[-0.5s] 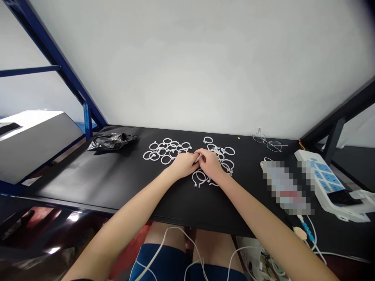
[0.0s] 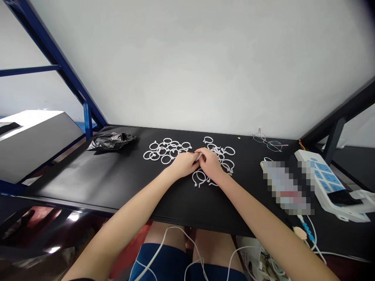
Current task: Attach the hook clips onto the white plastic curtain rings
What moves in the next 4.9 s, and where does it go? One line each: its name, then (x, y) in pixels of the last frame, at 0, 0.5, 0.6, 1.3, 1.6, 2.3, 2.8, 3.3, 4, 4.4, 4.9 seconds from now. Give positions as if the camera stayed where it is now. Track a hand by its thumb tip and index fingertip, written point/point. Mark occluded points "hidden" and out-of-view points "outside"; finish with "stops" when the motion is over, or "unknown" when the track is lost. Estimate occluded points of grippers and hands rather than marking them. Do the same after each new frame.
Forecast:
white plastic curtain ring: (198, 157) (198, 157) (198, 157) (198, 157) (198, 157) (198, 157) (200, 154) (200, 150) (198, 148) (199, 148) (196, 153)
left hand: (198, 161)/(196, 161) (198, 161)/(195, 162) (198, 161)/(195, 161) (198, 161)/(196, 160) (198, 161)/(196, 159) (198, 162)/(196, 160) (198, 158)/(197, 158) (202, 149)/(199, 161) (199, 147)/(200, 157) (199, 147)/(201, 157) (200, 157)/(200, 154)
right hand: (202, 156)/(194, 155) (202, 156)/(194, 154) (202, 156)/(194, 154) (202, 157)/(195, 157) (202, 157)/(194, 157) (202, 157)/(194, 157) (201, 154)/(196, 149) (203, 148)/(198, 146) (201, 147)/(196, 146) (201, 147)/(196, 147) (209, 144)/(206, 144)

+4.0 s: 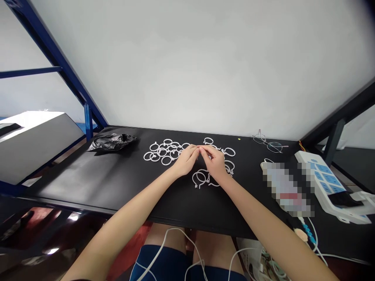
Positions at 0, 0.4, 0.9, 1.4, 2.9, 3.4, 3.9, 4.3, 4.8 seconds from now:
white plastic curtain ring: (209, 140) (209, 140) (209, 140) (209, 140) (206, 147) (204, 146) (199, 146) (196, 153) (193, 157)
left hand: (199, 148)/(201, 158) (199, 149)/(201, 158) (200, 158)/(200, 155) (179, 142)/(182, 141) (199, 157)/(200, 159) (200, 156)/(201, 158) (202, 157)/(202, 139) (200, 156)/(202, 148) (197, 158)/(195, 159)
right hand: (202, 148)/(196, 148) (202, 149)/(197, 148) (210, 145)/(206, 145) (212, 144)/(208, 144) (205, 152)/(206, 151) (205, 148)/(206, 151) (200, 151)/(199, 153) (196, 157)/(195, 158) (192, 161)/(193, 160)

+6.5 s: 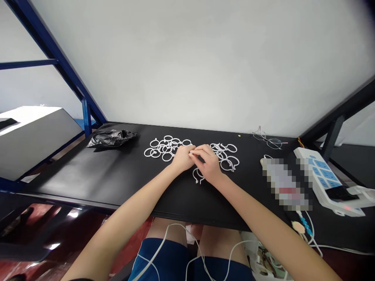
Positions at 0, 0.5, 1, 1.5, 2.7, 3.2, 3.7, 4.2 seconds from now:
white plastic curtain ring: (191, 152) (195, 150) (194, 153) (195, 153) (197, 146) (195, 149) stops
left hand: (194, 154)/(190, 157) (204, 153)/(197, 153) (205, 161)/(206, 151) (206, 160)/(205, 152) (198, 140)/(199, 145) (198, 141)/(194, 151) stops
right hand: (193, 155)/(190, 155) (200, 147)/(198, 150) (198, 149)/(196, 149) (197, 149)/(195, 148) (201, 144)/(202, 144) (199, 146)/(197, 147) stops

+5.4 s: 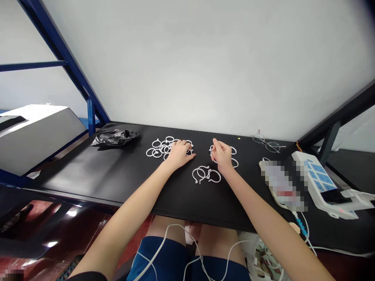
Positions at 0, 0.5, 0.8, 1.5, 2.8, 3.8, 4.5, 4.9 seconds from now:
white plastic curtain ring: (199, 175) (199, 175) (196, 170) (206, 150) (210, 151) (216, 154) (215, 152) (211, 153)
left hand: (194, 155)/(191, 150) (191, 141)/(188, 148) (195, 144)/(190, 152) (201, 152)/(200, 151) (207, 157)/(205, 160) (213, 162)/(212, 165) (212, 158)/(211, 159) (212, 157)/(210, 160)
right hand: (214, 137)/(216, 151) (193, 166)/(193, 167) (198, 167)/(196, 169) (205, 145)/(205, 147) (205, 144)/(207, 150) (215, 147)/(212, 156) (213, 146)/(210, 151) (215, 143)/(209, 151)

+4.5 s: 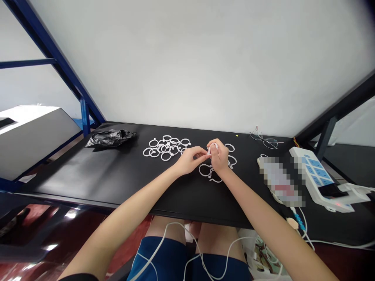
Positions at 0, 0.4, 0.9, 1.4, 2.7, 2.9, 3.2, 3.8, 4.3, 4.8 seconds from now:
left hand: (210, 156)/(209, 158) (209, 155)/(208, 158) (207, 155)/(203, 159) (209, 159)/(203, 163) (209, 159)/(205, 163) (209, 160)/(205, 163) (209, 160)/(205, 164) (183, 140)/(179, 143) (187, 143)/(183, 150) (201, 159)/(194, 163)
right hand: (210, 144)/(208, 149) (213, 141)/(207, 149) (213, 142)/(204, 147) (212, 140)/(207, 150) (220, 142)/(209, 155) (219, 143)/(209, 155) (220, 143)/(209, 155) (224, 137)/(215, 138) (225, 134)/(221, 138) (212, 148)/(210, 146)

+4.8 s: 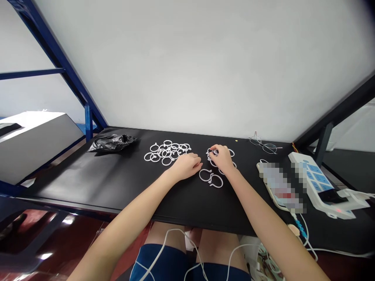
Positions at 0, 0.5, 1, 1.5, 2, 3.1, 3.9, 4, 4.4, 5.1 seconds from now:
white plastic curtain ring: hidden (211, 155) (208, 151) (210, 148) (202, 155) (199, 154) (196, 156) stops
left hand: (201, 164)/(194, 168) (201, 164)/(195, 168) (201, 165)/(195, 169) (201, 164)/(195, 168) (200, 159)/(201, 144) (200, 155)/(196, 160) (198, 154)/(192, 161) (197, 153)/(192, 161) (203, 159)/(198, 162) (203, 157)/(197, 150)
right hand: (212, 153)/(210, 151) (209, 153)/(208, 153) (205, 155)/(207, 157) (206, 149)/(209, 153) (199, 154)/(200, 157) (202, 151)/(201, 151) (200, 152)/(194, 157) (201, 152)/(195, 158) (203, 150)/(202, 160) (200, 153)/(197, 154)

